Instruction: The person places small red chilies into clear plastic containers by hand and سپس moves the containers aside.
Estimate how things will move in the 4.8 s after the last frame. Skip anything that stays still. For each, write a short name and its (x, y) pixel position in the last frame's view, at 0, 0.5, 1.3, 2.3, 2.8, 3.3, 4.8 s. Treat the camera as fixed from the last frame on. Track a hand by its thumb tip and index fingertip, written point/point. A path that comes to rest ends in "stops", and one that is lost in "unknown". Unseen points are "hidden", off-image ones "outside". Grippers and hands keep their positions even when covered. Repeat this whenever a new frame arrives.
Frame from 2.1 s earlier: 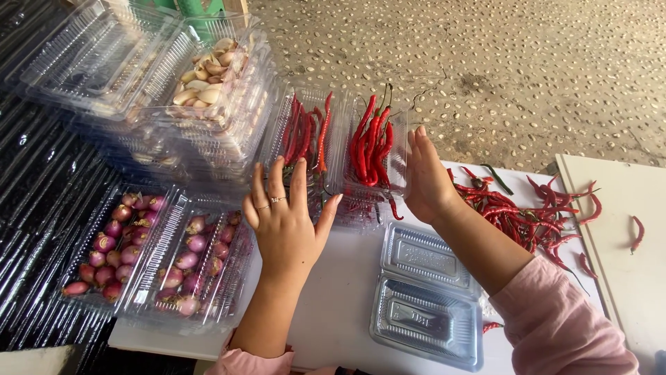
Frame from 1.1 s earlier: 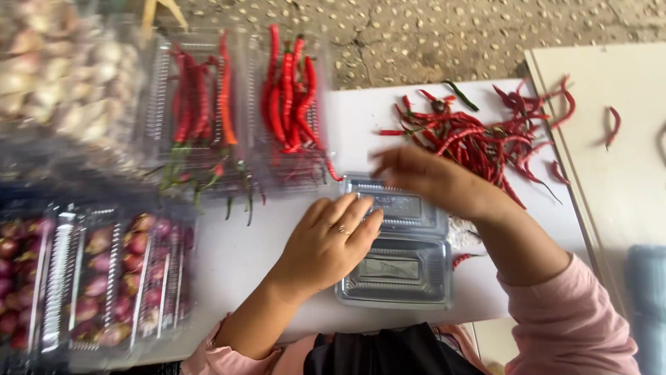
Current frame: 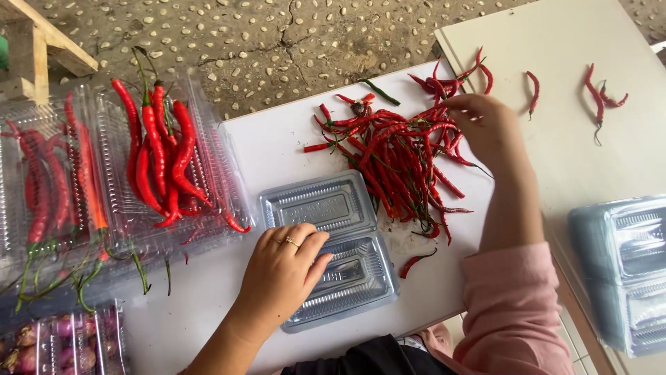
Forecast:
small red chili: hidden hidden (377, 196) (317, 264) (317, 264) (324, 262) (347, 259)
left hand: (330, 253)/(324, 238) (373, 206)/(375, 194) (368, 194)/(367, 177) (303, 268)/(304, 257) (306, 270)/(303, 248) (305, 262)/(304, 250) (355, 234)/(354, 233)
right hand: (455, 114)/(446, 104) (437, 141)/(433, 131) (387, 206)/(373, 190) (330, 265)/(330, 258) (330, 261)/(340, 257) (421, 167)/(416, 173) (421, 158)/(433, 168)

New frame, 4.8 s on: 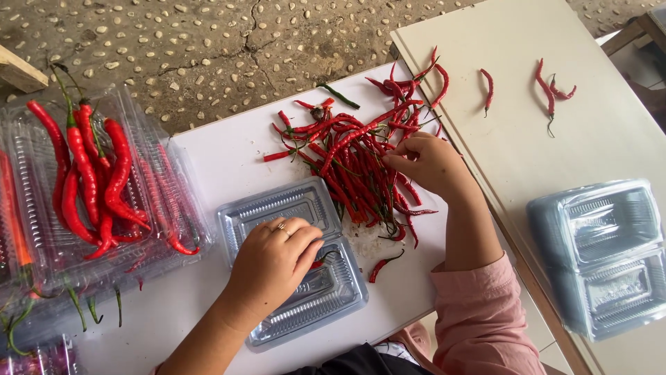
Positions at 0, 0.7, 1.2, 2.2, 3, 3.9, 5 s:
small red chili: (313, 266) (311, 266) (309, 267) (269, 273) (280, 270) (285, 267) hidden
small red chili: hidden (379, 190) (360, 211) (279, 278) (289, 270) (294, 270) (318, 259)
left hand: (319, 240)/(317, 239) (374, 215)/(376, 223) (354, 185)/(347, 181) (236, 290)/(238, 285) (264, 281)/(260, 271) (273, 275)/(266, 266) (317, 249)/(317, 239)
right hand: (385, 157)/(397, 166) (382, 176)/(381, 177) (363, 214)/(359, 210) (298, 271)/(299, 266) (323, 256)/(327, 248) (327, 256)/(320, 248) (411, 181)/(412, 171)

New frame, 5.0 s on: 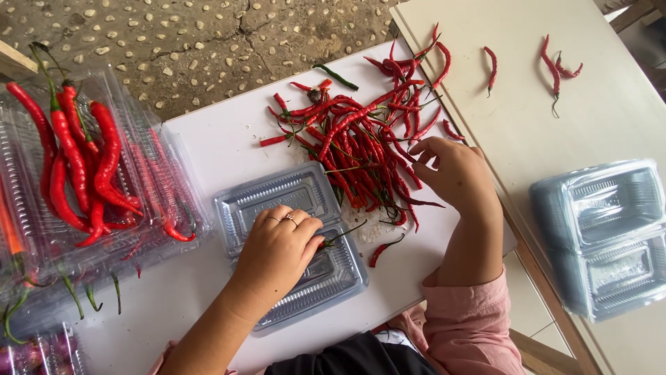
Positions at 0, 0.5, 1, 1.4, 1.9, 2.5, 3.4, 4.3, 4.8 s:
small red chili: (318, 247) (310, 250) (302, 254) (295, 256) stops
small red chili: (399, 162) (401, 173) (342, 230) (309, 265) (305, 267) (309, 268) (308, 267) hidden hidden
curved dark red chili: (419, 202) (419, 202) (419, 202) (419, 202) (419, 202) (419, 202) (419, 202) (401, 221) (339, 242)
left hand: (318, 237)/(317, 226) (323, 240)/(322, 231) (307, 245)/(308, 240) (275, 284)/(273, 282) (271, 284)/(263, 271) (289, 276)/(283, 266) (293, 272)/(285, 264) (375, 253)/(371, 230) (326, 250)/(330, 242)
right hand: (412, 166)/(414, 155) (413, 196)/(412, 177) (380, 233)/(369, 221) (345, 253)/(343, 250) (332, 254)/(332, 251) (331, 260)/(334, 258) (432, 188)/(425, 182) (413, 222)/(419, 214) (363, 245)/(362, 223)

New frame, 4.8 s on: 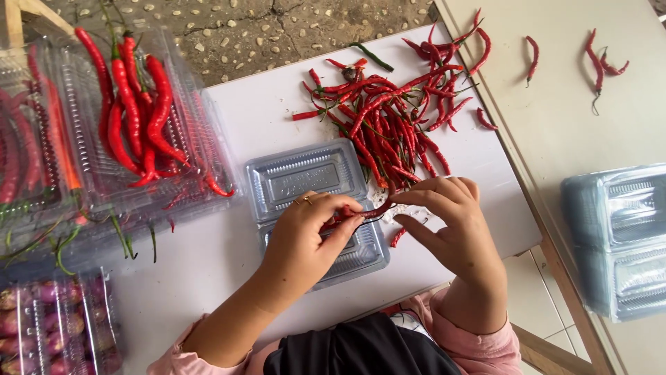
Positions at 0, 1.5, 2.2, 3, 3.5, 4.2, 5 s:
curved dark red chili: (369, 213) (328, 263) (337, 262) stops
small red chili: hidden (420, 181) (432, 182) (426, 201) (341, 227) (340, 238) (325, 248)
left hand: (357, 218)/(362, 210) (303, 269)/(300, 262) (306, 257)/(310, 269) (384, 265)/(388, 252) (346, 237)/(341, 237) (317, 239)/(307, 230) (315, 278)/(306, 253)
right hand: (393, 218)/(394, 196) (344, 253)/(349, 248) (445, 202)/(446, 197) (449, 212)/(464, 210) (371, 245)/(379, 214) (363, 234)/(366, 227) (350, 238)/(341, 236)

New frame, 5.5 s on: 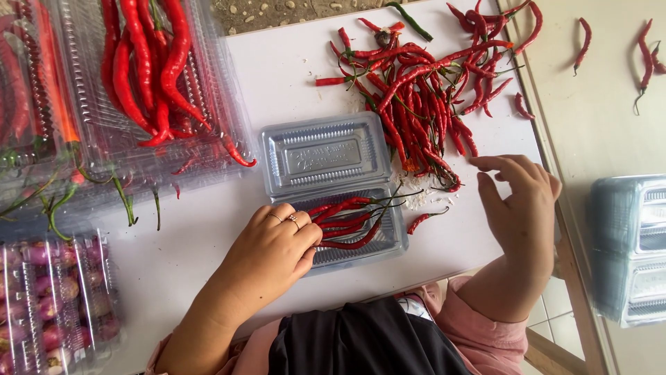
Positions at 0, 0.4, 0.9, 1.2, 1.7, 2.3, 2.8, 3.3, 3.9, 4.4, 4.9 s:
small red chili: hidden hidden hidden hidden (496, 135) (399, 204) (346, 225) (352, 224) hidden hidden hidden
left hand: (310, 244)/(306, 246) (310, 244)/(314, 247) (318, 249)/(314, 246) (323, 249)/(318, 240) (325, 238)/(323, 234) (318, 222)/(318, 218) (327, 233)/(326, 226) (325, 227)/(325, 238) (333, 231)/(329, 224) (321, 225)/(320, 218) (317, 222)/(315, 216)
right hand: (484, 179)/(471, 165) (464, 187)/(465, 175) (487, 179)/(488, 173) (471, 161)/(472, 150) (495, 141)/(501, 132) (398, 207)/(403, 200) (401, 192)/(395, 190) (448, 167)/(447, 158) (456, 156)/(456, 149) (462, 149)/(471, 143) (525, 141)/(554, 144)

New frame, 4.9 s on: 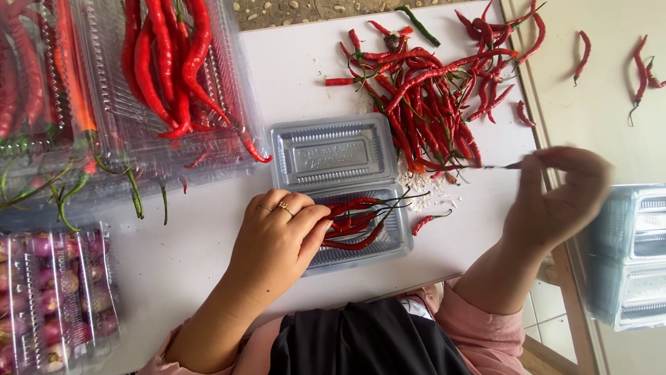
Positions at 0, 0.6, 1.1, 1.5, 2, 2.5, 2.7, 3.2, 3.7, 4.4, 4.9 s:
small red chili: hidden hidden (453, 154) (470, 164) (459, 177) (461, 168) (543, 156) (342, 221) (350, 227) (347, 224) (345, 223)
left hand: (326, 220)/(325, 215) (330, 221)/(331, 215) (331, 221)/(332, 214) (330, 222)/(331, 214) (333, 221)/(333, 213) (331, 223)/(332, 214) (330, 221)/(331, 213) (318, 215)/(320, 208) (336, 241)/(335, 229) (327, 240)/(327, 229) (300, 200)/(288, 174)
right hand: (532, 147)/(561, 151) (482, 166)/(489, 152) (468, 185)/(472, 181) (490, 188)/(490, 187) (480, 192)/(485, 182) (483, 185)/(481, 181) (541, 171)/(543, 168) (371, 218)/(376, 212) (366, 236)/(370, 230) (365, 245)/(366, 233) (392, 180)/(397, 156)

